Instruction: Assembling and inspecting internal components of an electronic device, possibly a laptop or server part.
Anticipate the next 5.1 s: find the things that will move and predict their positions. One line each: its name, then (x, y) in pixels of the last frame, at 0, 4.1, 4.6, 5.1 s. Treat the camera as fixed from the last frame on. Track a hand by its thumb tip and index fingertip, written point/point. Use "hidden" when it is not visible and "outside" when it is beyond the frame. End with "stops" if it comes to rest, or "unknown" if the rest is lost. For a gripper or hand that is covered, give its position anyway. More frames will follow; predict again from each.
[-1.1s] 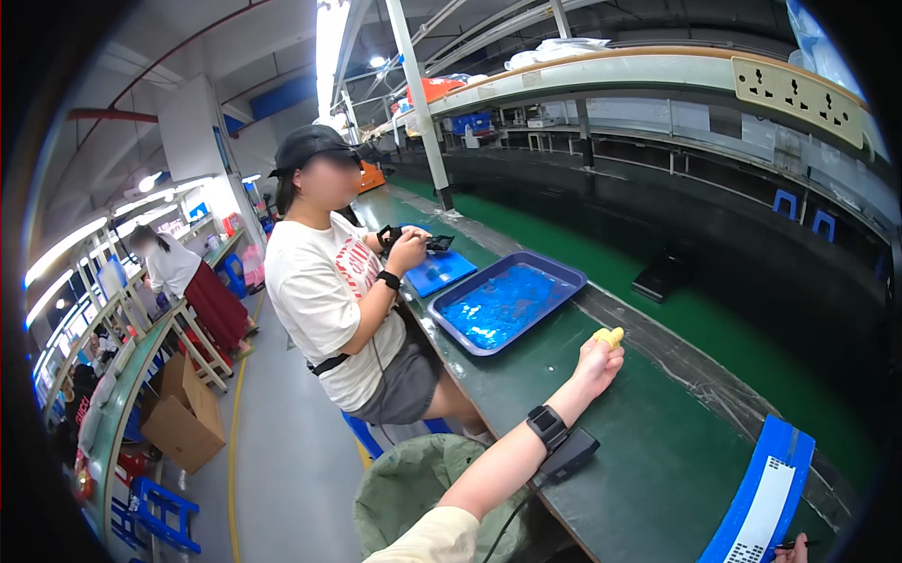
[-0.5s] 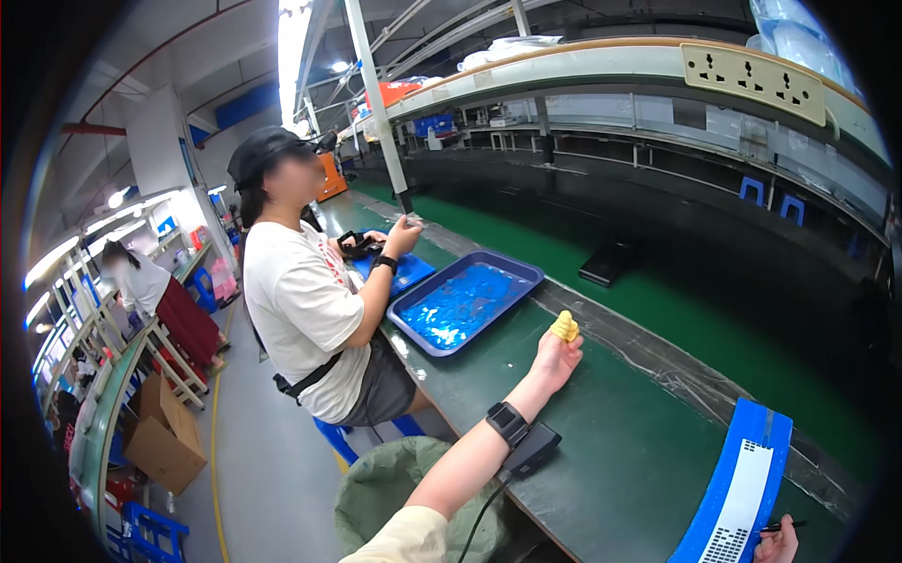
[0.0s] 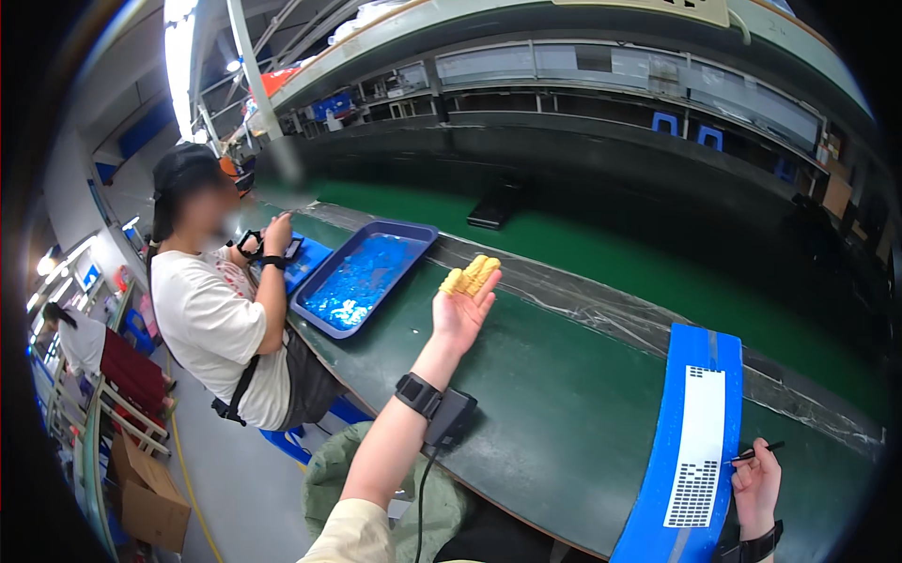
left hand: (455, 270)/(480, 256) (489, 273)/(481, 265) (514, 286)/(500, 276) (512, 286)/(505, 281)

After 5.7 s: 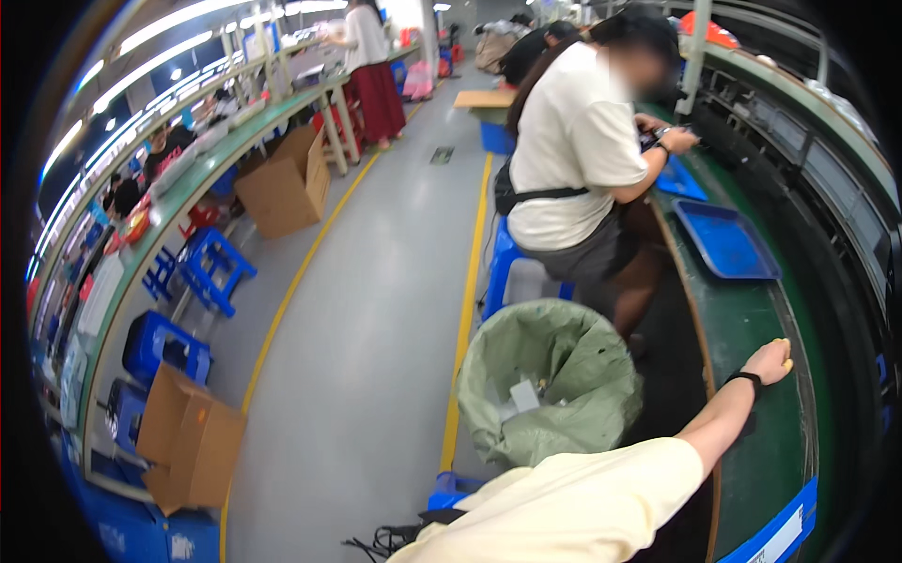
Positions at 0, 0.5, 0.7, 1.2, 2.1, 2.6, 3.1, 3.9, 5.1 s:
left hand: (800, 360)/(798, 354) (795, 356)/(788, 355) (817, 369)/(812, 368) (810, 478)/(814, 471) (774, 516)/(785, 524) stops
right hand: (806, 411)/(808, 404) (828, 448)/(827, 444) unknown

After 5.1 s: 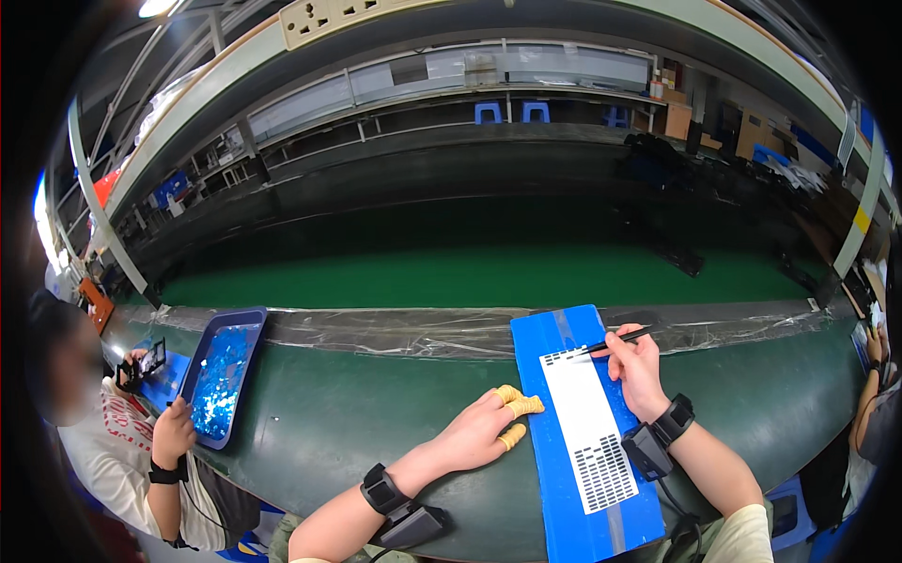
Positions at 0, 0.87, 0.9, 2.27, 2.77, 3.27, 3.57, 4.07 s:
black tweezers: (617, 341) (581, 397) stops
right hand: (611, 335)/(619, 332) (654, 389)/(642, 371) (677, 401)/(657, 384) unknown

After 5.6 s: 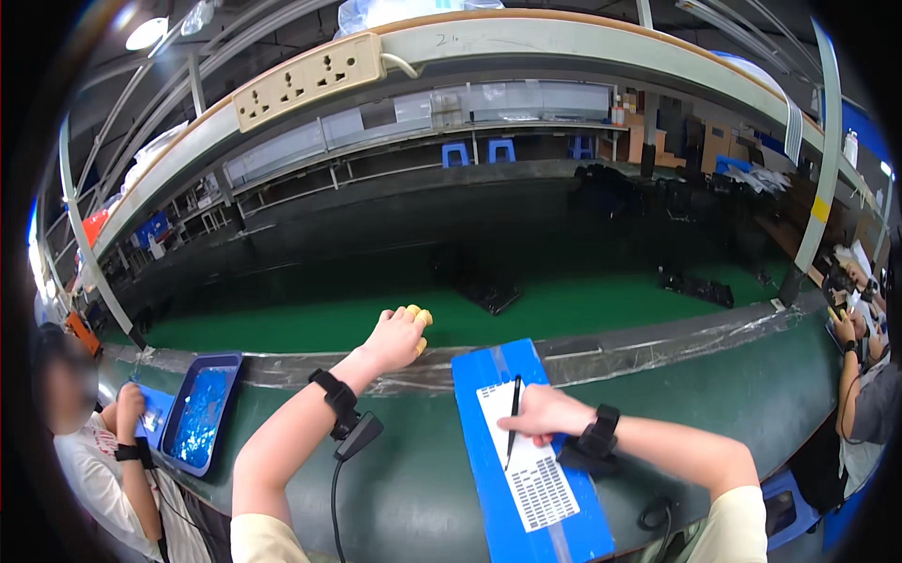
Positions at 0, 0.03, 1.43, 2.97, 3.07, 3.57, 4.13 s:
black tweezers: (513, 418) (513, 418) (544, 406) (513, 399) stops
black plastic device frame: (479, 286) (479, 286) (476, 436) (473, 416) (474, 417) (476, 418) hidden
left hand: (422, 342)/(426, 325) (419, 335)/(423, 318) (473, 485)/(464, 473) (471, 486)/(471, 438) stops
right hand: (509, 421)/(525, 431) (508, 425)/(521, 430) (545, 407)/(535, 403) (519, 409)/(530, 387) stops

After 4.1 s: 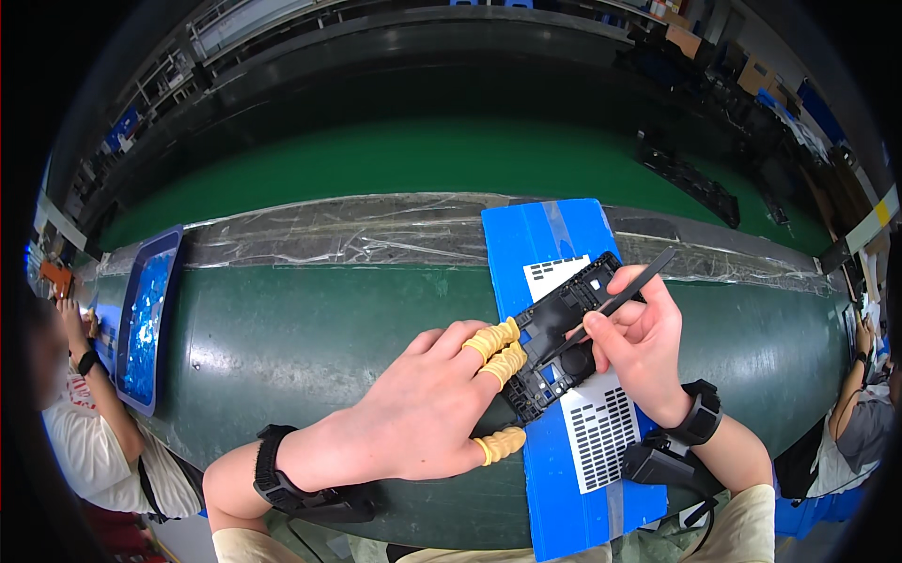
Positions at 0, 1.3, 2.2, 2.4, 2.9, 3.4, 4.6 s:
black tweezers: (606, 310) (659, 355) (662, 362) (659, 364) (651, 369) (717, 330) (651, 331)
black plastic device frame: hidden (511, 360) (328, 323) (326, 177) (222, 147) stops
black plastic device frame: (689, 182) (689, 182) (689, 182) (689, 182) (689, 182) (568, 274) hidden
right hand: (591, 317)/(612, 287) (647, 362)/(658, 347) (651, 368)/(663, 351) (646, 373)/(658, 355) (646, 376)/(655, 357) (721, 323)/(728, 311) (636, 337)/(653, 316)

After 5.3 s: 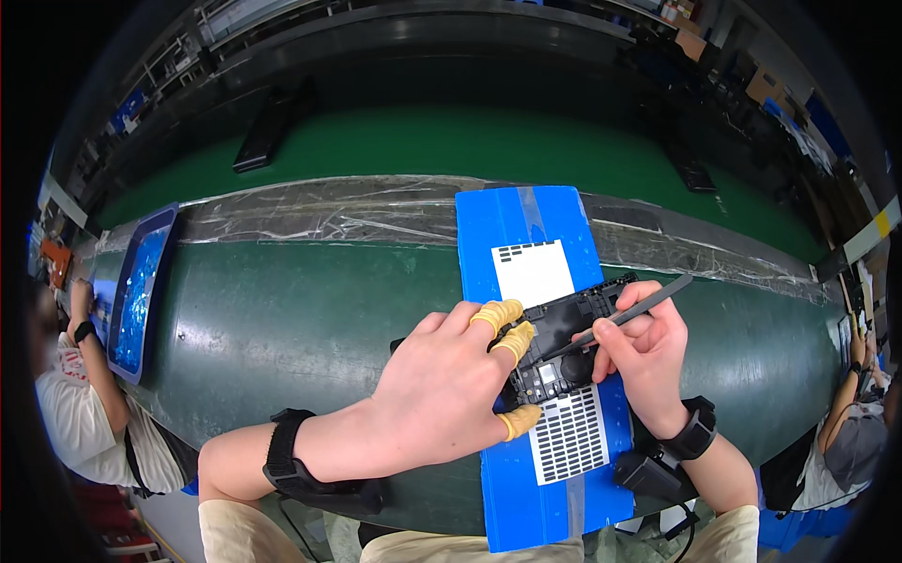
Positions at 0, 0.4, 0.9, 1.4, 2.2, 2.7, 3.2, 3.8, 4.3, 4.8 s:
black tweezers: (617, 320) (615, 316) (629, 309) (668, 321) (638, 343) (635, 343) (634, 356) (632, 350) (698, 293) (648, 328)
black plastic device frame: (550, 342) (549, 341) (556, 343) (548, 354) (311, 332) (315, 321) (374, 116) (332, 108) stops
black plastic device frame: (684, 158) (684, 158) (684, 158) (684, 158) (684, 158) (684, 158) (684, 158) (664, 124) (723, 447) (591, 434)
left hand: (520, 409)/(524, 334) (519, 408)/(523, 335) (524, 407)/(525, 362) (462, 437)/(411, 280) (402, 267)/(369, 109) (338, 374)/(313, 235) (433, 99)/(394, 47) (519, 139)/(532, 135) (543, 360)/(558, 342) (485, 453)/(503, 358)
right hand: (600, 324)/(620, 301) (597, 323)/(616, 300) (619, 308)/(637, 290) (665, 319)/(678, 301) (624, 348)/(636, 330) (622, 350)/(636, 328) (621, 364)/(631, 340) (629, 350)/(638, 332) (706, 285)/(706, 283) (644, 324)/(662, 304)

